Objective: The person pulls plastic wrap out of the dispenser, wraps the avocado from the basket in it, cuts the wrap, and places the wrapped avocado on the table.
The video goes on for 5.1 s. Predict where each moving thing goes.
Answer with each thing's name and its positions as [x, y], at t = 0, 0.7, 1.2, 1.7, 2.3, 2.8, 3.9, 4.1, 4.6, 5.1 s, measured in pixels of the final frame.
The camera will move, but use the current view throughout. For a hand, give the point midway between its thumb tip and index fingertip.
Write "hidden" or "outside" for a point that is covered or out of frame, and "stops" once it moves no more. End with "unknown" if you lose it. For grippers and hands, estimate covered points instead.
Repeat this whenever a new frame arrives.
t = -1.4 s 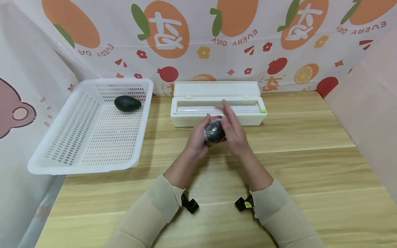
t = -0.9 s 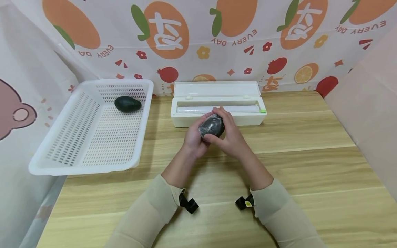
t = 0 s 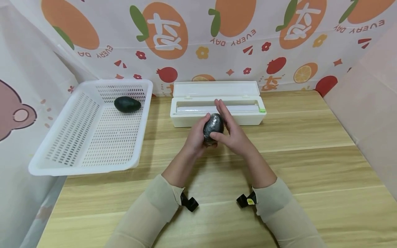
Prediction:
plastic-wrapped dark avocado: [213, 129] [212, 130] [214, 132] [214, 130] [207, 129] [213, 127] [214, 130] [214, 129] [211, 124] [223, 120]
left hand: [204, 116] [203, 117] [202, 116] [201, 117] [197, 116] [200, 114] [201, 117] [201, 117] [197, 111] [202, 111]
right hand: [204, 116] [203, 117] [203, 116] [206, 116] [198, 127] [201, 124] [203, 120] [203, 118] [204, 119] [214, 119]

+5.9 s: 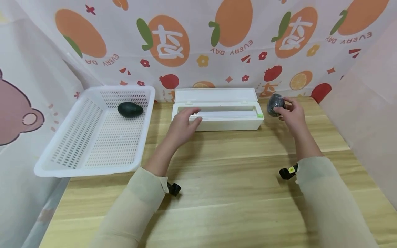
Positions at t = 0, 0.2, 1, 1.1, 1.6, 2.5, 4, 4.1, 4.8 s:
plastic-wrapped dark avocado: [276, 105] [271, 108] [262, 105] [262, 105] [262, 105] hidden hidden hidden hidden
left hand: [190, 113] [192, 111] [182, 116] [181, 116] [178, 116] [173, 118] [170, 110] [170, 110] [169, 106]
right hand: [269, 101] [264, 104] [253, 101] [253, 100] [255, 100] [242, 111] [239, 108] [239, 107] [240, 101]

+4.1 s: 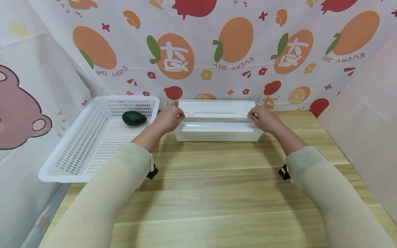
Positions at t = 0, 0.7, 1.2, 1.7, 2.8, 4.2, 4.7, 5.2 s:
clear plastic wrap sheet: [216, 121] [217, 119] [218, 118] [219, 118] [219, 114] [220, 107] [221, 105] [220, 100]
left hand: [173, 118] [173, 115] [173, 112] [174, 113] [170, 104] [169, 90] [168, 83] [167, 75]
right hand: [240, 118] [241, 112] [243, 110] [244, 110] [247, 105] [251, 89] [252, 81] [255, 74]

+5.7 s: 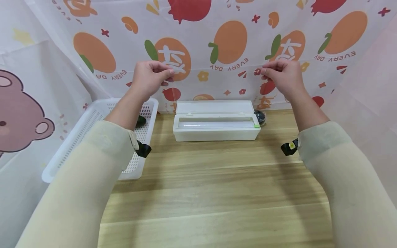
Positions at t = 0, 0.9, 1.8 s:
clear plastic wrap sheet: [217, 96] [219, 91] [218, 83]
left hand: [163, 70] [162, 57] [160, 36]
right hand: [252, 67] [257, 55] [260, 33]

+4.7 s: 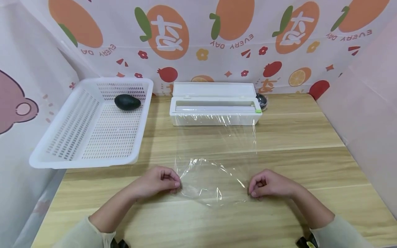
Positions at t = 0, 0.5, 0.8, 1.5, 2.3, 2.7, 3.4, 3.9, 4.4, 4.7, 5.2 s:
dark green avocado: [127, 102] [127, 102] [127, 102] [127, 102] [129, 102] [131, 102] [136, 82] [193, 132] [214, 161] [215, 169] [215, 170]
left hand: [169, 187] [164, 191] [157, 199] [111, 98] [118, 102] [120, 102] [128, 83] [184, 135] [206, 165] [207, 171] [206, 173]
right hand: [242, 196] [239, 197] [240, 203] [241, 204] [244, 203] [244, 203] [244, 205] [243, 204] [243, 204] [243, 205] [231, 201]

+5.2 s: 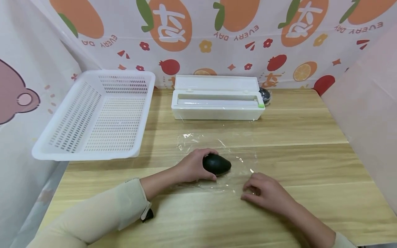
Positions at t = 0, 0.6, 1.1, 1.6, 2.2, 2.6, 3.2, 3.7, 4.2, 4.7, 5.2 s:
dark green avocado: [216, 165] [216, 166] [216, 166] [216, 163] [214, 161] [215, 160] [215, 159] [216, 158] [214, 155] stops
clear plastic wrap sheet: [217, 156] [217, 154] [216, 148] [217, 145] [216, 142] [217, 142] [216, 141] stops
left hand: [207, 168] [210, 166] [210, 167] [208, 163] [204, 157] [204, 155] [201, 146] [205, 158] [204, 154] stops
right hand: [232, 196] [217, 190] [219, 171] [210, 165] [207, 158] [206, 155] [205, 154] [205, 152] [202, 140] [206, 139] [207, 147]

